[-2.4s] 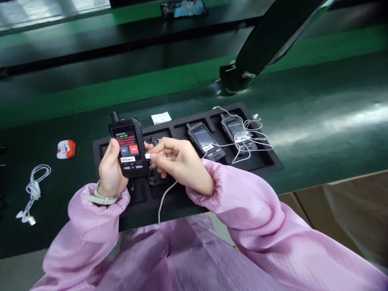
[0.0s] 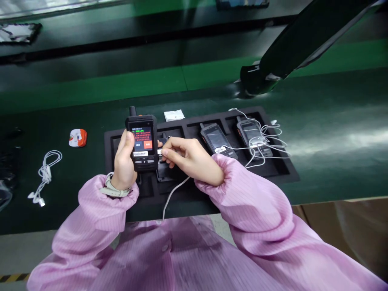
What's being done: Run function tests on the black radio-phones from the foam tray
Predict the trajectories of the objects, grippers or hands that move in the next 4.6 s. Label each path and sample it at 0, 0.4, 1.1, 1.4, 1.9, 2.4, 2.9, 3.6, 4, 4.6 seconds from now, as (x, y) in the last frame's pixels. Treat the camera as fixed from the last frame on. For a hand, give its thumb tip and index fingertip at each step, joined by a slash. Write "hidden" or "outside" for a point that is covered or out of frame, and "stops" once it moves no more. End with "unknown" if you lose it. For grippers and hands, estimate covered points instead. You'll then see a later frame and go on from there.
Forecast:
left hand: (132, 127)/(143, 130) (133, 127)/(144, 130) (125, 121)/(152, 132) (126, 120)/(154, 132) (127, 121)/(148, 128) (126, 124)/(149, 130) (130, 127)/(146, 132) (127, 130)/(142, 126) (128, 130)/(142, 126) (127, 126)/(142, 132)
right hand: (162, 151)/(167, 159) (162, 154)/(165, 158) (166, 144)/(169, 145) (163, 152)/(168, 150) (163, 155)/(165, 160) (160, 157)/(163, 155) (163, 152)/(168, 157) (166, 154)/(164, 153) (167, 155)/(161, 153) (163, 153)/(160, 150)

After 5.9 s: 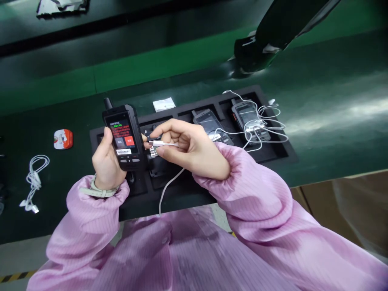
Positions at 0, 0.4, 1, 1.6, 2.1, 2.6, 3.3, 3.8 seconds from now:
black radio-phone: (124, 137) (118, 136) (116, 136) (123, 138) stops
left hand: (103, 122)/(132, 123) (96, 124)/(129, 132) (93, 130)/(132, 132) (102, 126)/(127, 130) (104, 126)/(130, 126) (98, 126)/(129, 125) (94, 123)/(128, 130) (96, 124)/(125, 128)
right hand: (156, 150)/(152, 142) (150, 154)/(146, 152) (153, 145)/(156, 142) (154, 151)/(158, 155) (154, 149)/(153, 153) (157, 136)/(155, 131) (155, 141)/(152, 138) (150, 147)/(146, 151)

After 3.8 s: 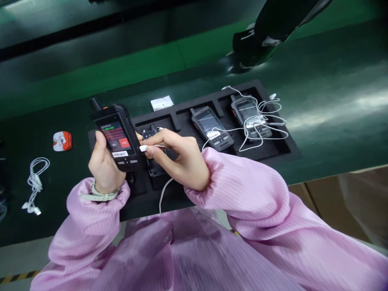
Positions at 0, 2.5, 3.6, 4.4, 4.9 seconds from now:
black radio-phone: (118, 137) outside (105, 164) (117, 161) (117, 162)
white wired earphones: (35, 183) outside (131, 212) (134, 189) (126, 198)
left hand: (92, 127)/(121, 130) outside (84, 153)/(108, 151) (99, 152)/(115, 153) (97, 155)/(113, 148)
right hand: (146, 148)/(143, 152) outside/(10, 230) (129, 175)/(135, 179) (146, 161)/(141, 159) (143, 162)/(137, 162)

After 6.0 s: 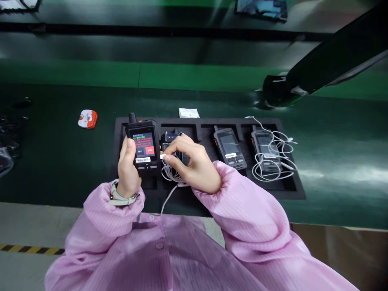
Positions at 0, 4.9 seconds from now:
black radio-phone: (143, 147) (153, 150)
left hand: (130, 135)/(143, 137) (139, 139)/(149, 138)
right hand: (162, 155)/(167, 162) (168, 156)/(158, 142)

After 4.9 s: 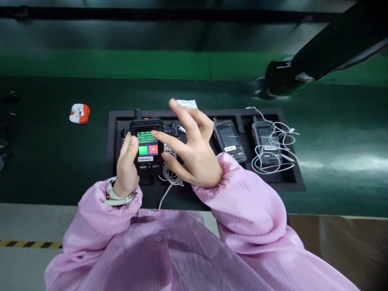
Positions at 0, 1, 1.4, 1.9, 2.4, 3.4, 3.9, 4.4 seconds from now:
black radio-phone: (147, 146) (140, 144) (143, 145) (143, 145) (144, 146) (32, 208) (59, 193) (56, 196)
white wired earphones: (172, 172) (171, 169) (171, 171) (169, 170) (171, 174) (86, 143) (109, 142) (112, 160)
left hand: (132, 134)/(143, 133) (126, 130)/(143, 132) (129, 130)/(143, 132) (128, 133)/(140, 129) (131, 132)/(143, 136) (2, 206)/(25, 194) (33, 186)/(56, 178) (31, 190)/(53, 180)
right hand: (164, 151)/(153, 137) (163, 151)/(170, 161) (166, 152)/(167, 153) (154, 171)/(147, 149) (160, 152)/(168, 160) (19, 93)/(22, 111) (123, 156)/(115, 146) (124, 156)/(117, 160)

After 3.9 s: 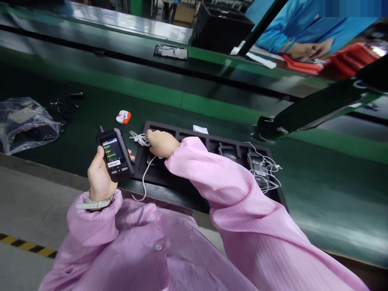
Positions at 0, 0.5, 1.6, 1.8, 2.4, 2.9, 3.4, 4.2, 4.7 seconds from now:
black radio-phone: (115, 154) (109, 158) (151, 137) (180, 129) (185, 131) stops
white wired earphones: (140, 139) (140, 152) (107, 135) stops
left hand: (102, 145)/(120, 143) (94, 149)/(113, 146) unknown
right hand: (153, 149)/(147, 142) (158, 146)/(150, 149) (158, 121)/(149, 126) (184, 121)/(175, 115) (189, 131)/(181, 118) (186, 132)/(183, 119) (190, 129)/(182, 119) (191, 127)/(183, 120) (183, 134)/(184, 119)

